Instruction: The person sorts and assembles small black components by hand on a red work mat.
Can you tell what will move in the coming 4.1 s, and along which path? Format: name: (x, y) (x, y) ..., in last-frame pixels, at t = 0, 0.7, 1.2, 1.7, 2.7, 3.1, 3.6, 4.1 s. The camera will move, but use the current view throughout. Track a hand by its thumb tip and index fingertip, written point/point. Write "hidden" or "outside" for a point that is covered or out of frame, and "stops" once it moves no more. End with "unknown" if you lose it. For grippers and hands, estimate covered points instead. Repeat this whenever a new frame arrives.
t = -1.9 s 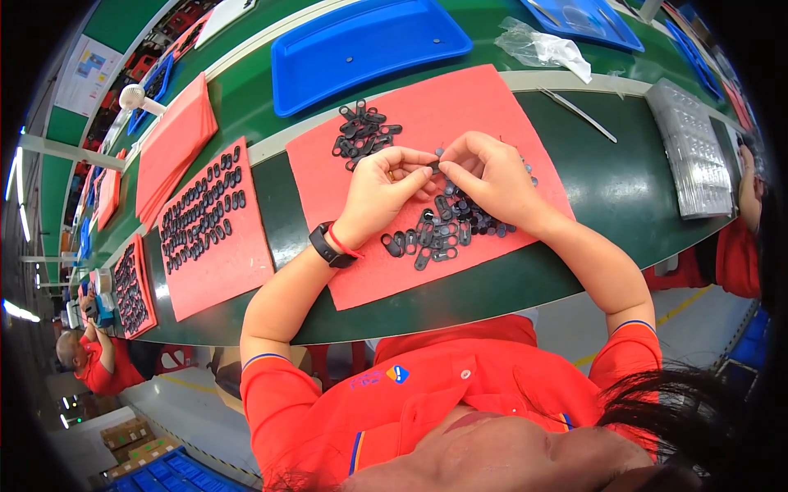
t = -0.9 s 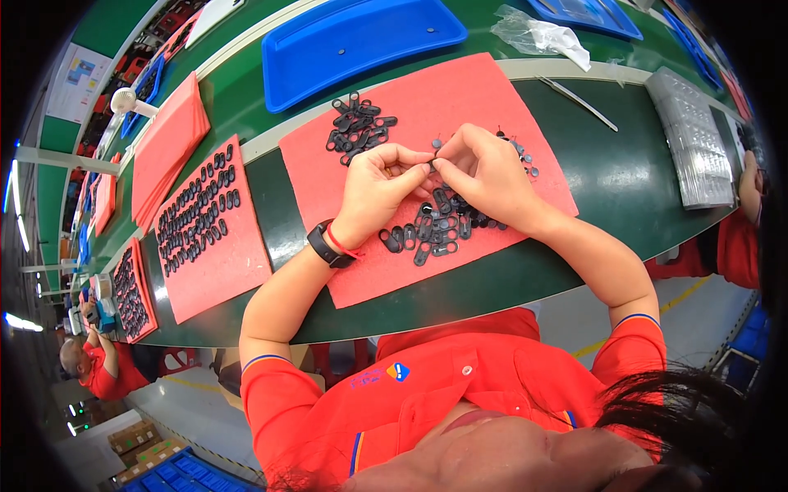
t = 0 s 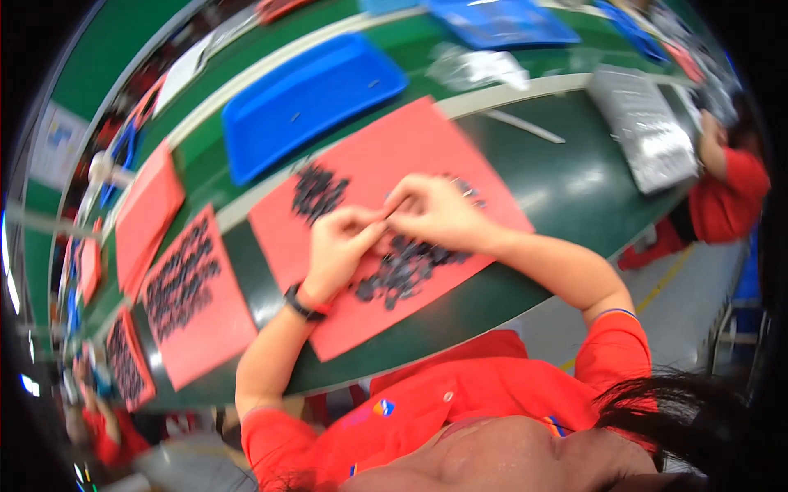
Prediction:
black oval plastic frame: (384, 219) (383, 224) (385, 226) (382, 227) (392, 214) (390, 217) (376, 218) (373, 242)
left hand: (383, 222)/(386, 218) (378, 227)/(383, 222) (379, 227)/(385, 223) (376, 228)/(380, 222) (383, 217)/(389, 206) (385, 219)/(389, 213) (370, 229)/(367, 211) (358, 265)/(359, 255)
right hand: (395, 216)/(395, 208) (394, 224)/(393, 209) (394, 227)/(391, 203) (385, 229)/(386, 200) (399, 209)/(393, 189) (400, 215)/(394, 193) (397, 217)/(391, 206) (394, 229)/(388, 223)

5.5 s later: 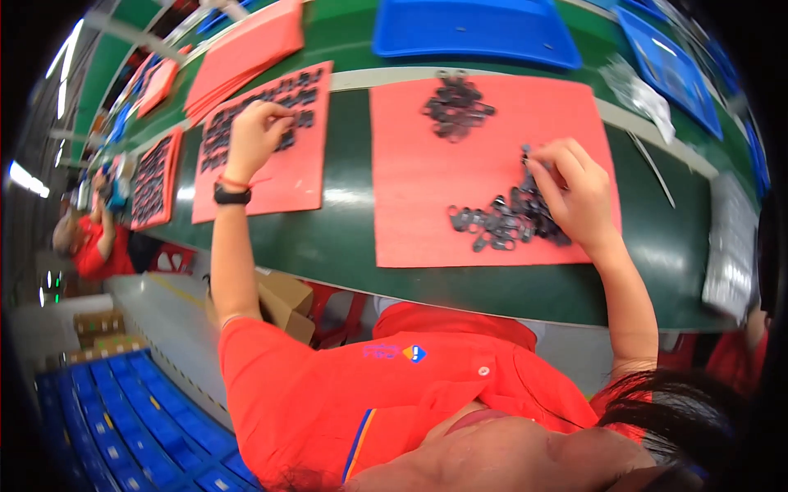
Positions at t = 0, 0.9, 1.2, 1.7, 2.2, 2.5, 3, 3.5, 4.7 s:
black oval plastic frame: hidden hidden (481, 111) (505, 148) (514, 156) (513, 155) (513, 159) (512, 160) (512, 171)
small dark round disc: hidden hidden (547, 136) (548, 141) (524, 155) (518, 156) hidden hidden hidden
left hand: (291, 118)/(291, 111) (434, 279)/(427, 263) (485, 110)/(484, 100) (507, 136)/(509, 131) (506, 149)/(511, 144) (508, 152)/(513, 150) (509, 154)/(511, 154) (508, 159)/(509, 159) (506, 169)/(512, 168)
right hand: (539, 164)/(541, 159) (530, 152)/(533, 147) (551, 137)/(552, 138) (556, 143)/(551, 141) (534, 161)/(531, 153) (532, 161)/(532, 156) (526, 161)/(533, 159) (524, 162)/(534, 160) (522, 172)/(524, 174)

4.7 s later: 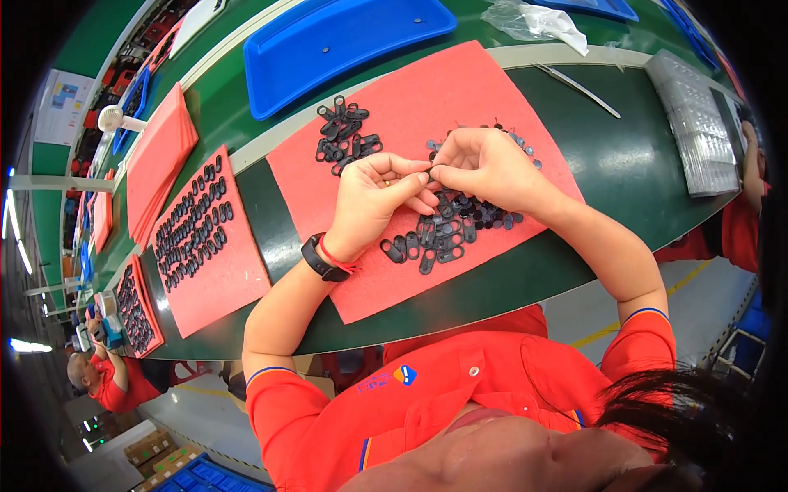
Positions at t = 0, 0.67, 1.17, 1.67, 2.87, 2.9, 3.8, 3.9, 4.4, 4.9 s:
left hand: (421, 175)/(428, 169) (423, 174)/(430, 167) (422, 175)/(427, 170) (422, 176)/(427, 172) (424, 176)/(427, 171) (423, 175)/(426, 170) (423, 171)/(428, 166) (422, 173)/(428, 168) (405, 158)/(419, 149) (403, 181)/(401, 168)
right hand: (439, 170)/(443, 170) (441, 170)/(447, 169) (441, 170)/(446, 171) (438, 173)/(445, 171) (436, 171)/(447, 169) (437, 170)/(447, 170) (438, 169)/(447, 170) (435, 171)/(443, 170) (441, 154)/(439, 164) (440, 174)/(436, 166)

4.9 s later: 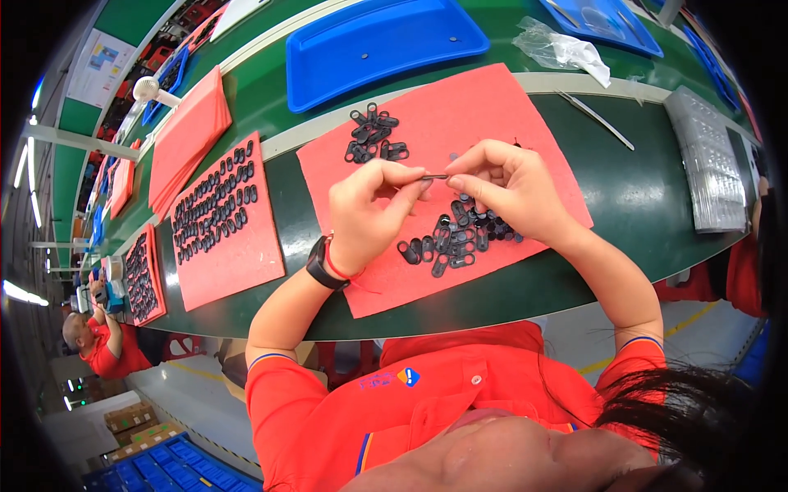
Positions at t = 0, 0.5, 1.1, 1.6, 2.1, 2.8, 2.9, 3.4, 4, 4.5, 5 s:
black oval plastic frame: (436, 177) (328, 201) (253, 213) stops
black oval plastic frame: hidden hidden hidden hidden (370, 144) (443, 164) (443, 163) (441, 163) (450, 170) stops
small dark round disc: hidden hidden hidden hidden hidden hidden hidden (476, 146) (474, 148) (456, 170) (454, 169)
left hand: (423, 185)/(422, 173) (309, 211)/(310, 201) (248, 208)/(248, 200) (342, 166)/(336, 154) (369, 150)/(354, 145) (438, 163)/(445, 156) (436, 163)/(444, 155) (434, 162)/(441, 156) (439, 166)/(446, 160) stops
right hand: (457, 182)/(454, 175) (456, 199)/(454, 193) (460, 191)/(459, 185) (467, 181)/(464, 172) (474, 174)/(475, 167) (483, 164)/(477, 157) (486, 163)/(479, 156) (487, 150)/(487, 148) (484, 148)/(478, 140) (469, 171)/(468, 167) (465, 172)/(472, 167)

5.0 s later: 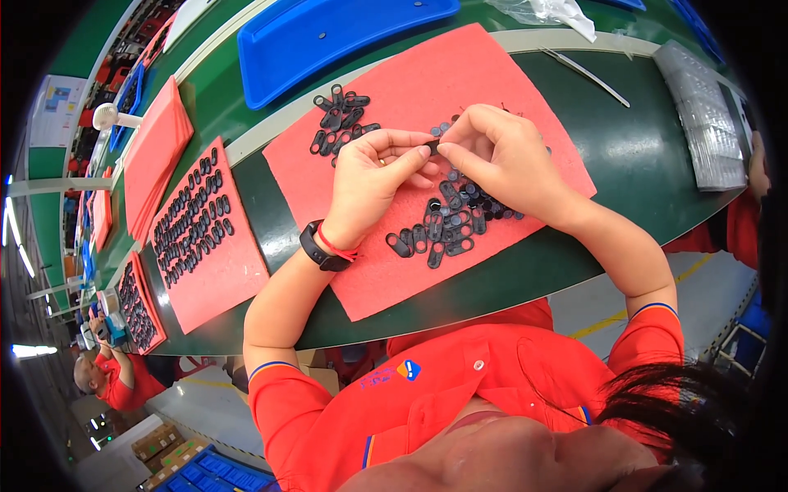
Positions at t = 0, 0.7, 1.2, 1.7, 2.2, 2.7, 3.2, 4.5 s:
black oval plastic frame: (432, 148) (434, 152) (434, 152) (434, 152) (436, 158) (436, 167) stops
left hand: (426, 148)/(429, 138) (425, 152)/(429, 145) (426, 152)/(429, 145) (426, 155)/(430, 149) (431, 161)/(434, 155) (429, 165)/(432, 161) stops
right hand: (450, 148)/(457, 142) (449, 145)/(458, 139) (447, 146)/(457, 140) (447, 145)/(457, 135) (447, 157)/(448, 156) (446, 164)/(451, 163) (446, 166)/(452, 166) (441, 169)/(446, 165)

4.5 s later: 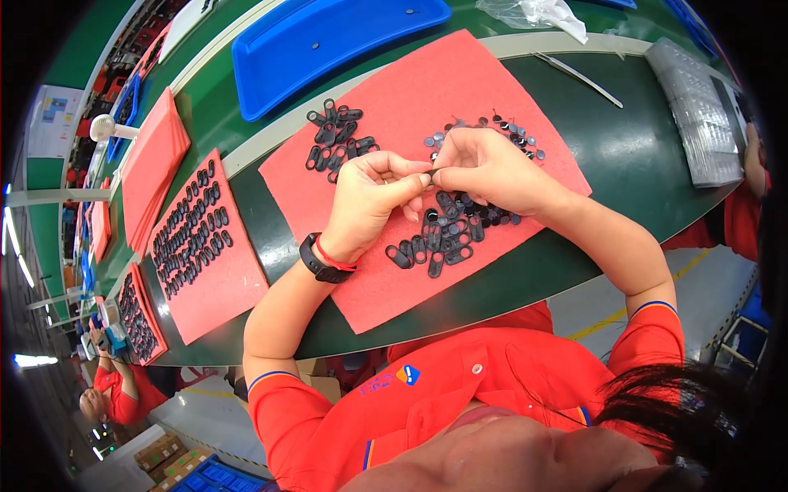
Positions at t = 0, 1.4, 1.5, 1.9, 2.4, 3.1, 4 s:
black oval plastic frame: (430, 176) (431, 169) (431, 173) (427, 161) (430, 158) (426, 151) (433, 163)
left hand: (423, 175)/(424, 171) (424, 172)/(425, 165) (424, 175)/(425, 168) (407, 156)/(419, 150) (423, 165)/(424, 156) (410, 162)/(404, 150) (406, 180)/(416, 175)
right hand: (436, 177)/(441, 173) (440, 171)/(445, 169) (438, 175)/(445, 172) (436, 153)/(438, 160) (437, 163)/(443, 158) (447, 152)/(450, 145) (449, 169)/(448, 164)

